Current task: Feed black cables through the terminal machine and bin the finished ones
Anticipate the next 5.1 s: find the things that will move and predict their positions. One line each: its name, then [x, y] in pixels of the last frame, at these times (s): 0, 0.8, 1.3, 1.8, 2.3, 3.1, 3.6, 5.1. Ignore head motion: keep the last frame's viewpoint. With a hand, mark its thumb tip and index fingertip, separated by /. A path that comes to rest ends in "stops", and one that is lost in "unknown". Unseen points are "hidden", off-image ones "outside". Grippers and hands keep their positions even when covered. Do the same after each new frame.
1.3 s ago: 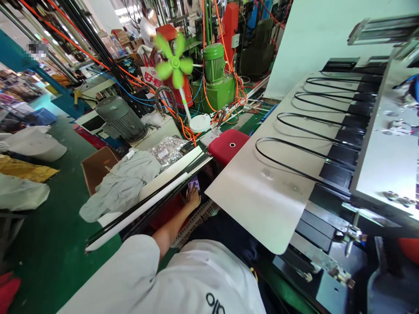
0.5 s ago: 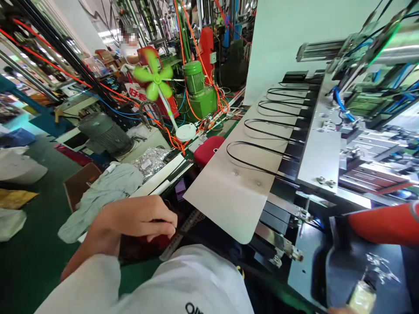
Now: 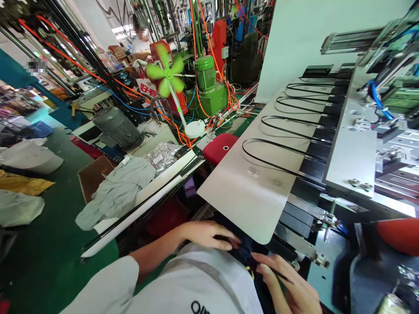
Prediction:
black cable: [244, 251] [259, 254] [271, 262] [236, 217] [214, 191] [262, 178] [247, 172] [247, 164]
left hand: [228, 251]/[239, 249] [256, 253]/[254, 255] [262, 256]/[260, 262] [165, 161]/[168, 162] [319, 273]/[333, 275] [369, 247]/[354, 249] [350, 208]/[334, 215] [323, 206]/[333, 212]

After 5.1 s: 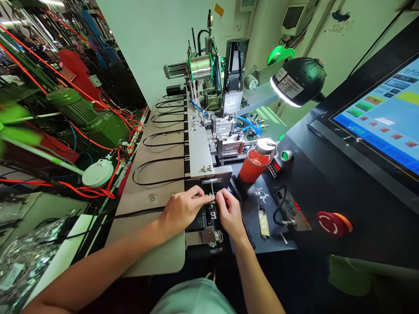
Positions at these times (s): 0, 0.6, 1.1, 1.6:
left hand: [203, 200]/[212, 199] [200, 199]/[200, 201] stops
right hand: [218, 193]/[220, 206] [224, 203]/[214, 198] [228, 205]/[217, 202] [228, 206]/[218, 202]

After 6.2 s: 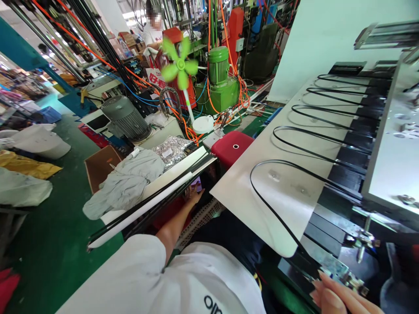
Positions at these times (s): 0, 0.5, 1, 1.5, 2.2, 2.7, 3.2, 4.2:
black cable: hidden hidden [255, 171] [276, 165] [277, 159] [268, 161] [257, 156] [258, 145]
left hand: [205, 190]/[198, 185] [207, 208]/[206, 206] [357, 267]/[381, 266] outside/[418, 281] outside/[409, 266] [417, 242]/[391, 247] [375, 221]/[356, 228] [370, 227]/[379, 232]

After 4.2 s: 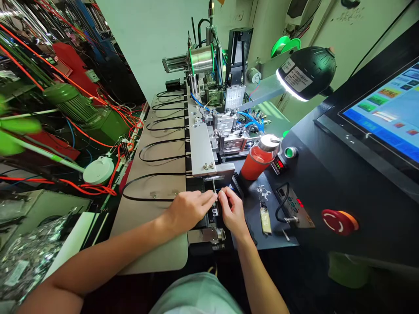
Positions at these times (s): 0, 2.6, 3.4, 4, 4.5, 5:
black cable: [123, 191] [133, 169] stops
black cable: hidden [117, 217] [137, 226] [126, 216] stops
left hand: [207, 201]/[215, 197] [216, 221]/[217, 226] [225, 210]/[223, 217] [211, 193]/[210, 202] [211, 193]/[208, 204] [212, 194]/[210, 198]
right hand: [220, 192]/[222, 204] [239, 237]/[236, 231] [231, 213]/[229, 218] [244, 210]/[239, 217] [231, 200]/[228, 211] [220, 191]/[222, 203]

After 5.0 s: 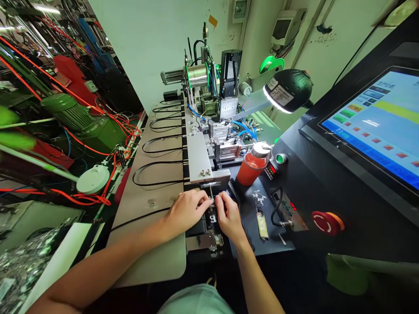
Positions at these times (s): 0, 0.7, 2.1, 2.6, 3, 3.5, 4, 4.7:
black cable: [124, 224] [126, 212] hidden hidden hidden [125, 204] [131, 216] [128, 210]
right hand: [217, 197]/[219, 209] [224, 204]/[214, 199] [257, 231]/[247, 225] [248, 223]/[237, 218] [240, 230]/[229, 224] [224, 218]/[220, 221] [226, 218]/[221, 226] [220, 212]/[217, 213]

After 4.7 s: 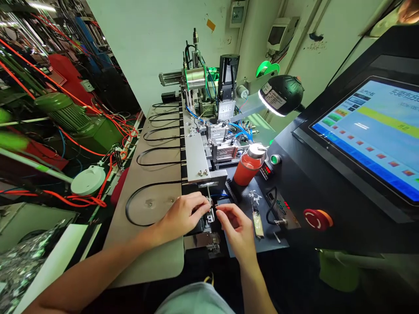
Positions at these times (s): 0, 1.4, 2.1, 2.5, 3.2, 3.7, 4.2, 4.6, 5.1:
black cable: [126, 209] [125, 206] [118, 200] [119, 201] [130, 180] stops
black cable: hidden hidden hidden hidden hidden [47, 302] [137, 191] [132, 209] [122, 216]
left hand: [209, 204]/[208, 214] [205, 198]/[203, 209] [201, 205]/[208, 203] [197, 203]/[195, 207] [92, 219]/[86, 223] [72, 246]/[74, 246] [125, 187]/[133, 190] [217, 206]/[214, 214] [211, 213]/[210, 218]
right hand: [217, 211]/[215, 212] [216, 197]/[217, 209] [219, 196]/[217, 206] [232, 207]/[223, 202] unknown

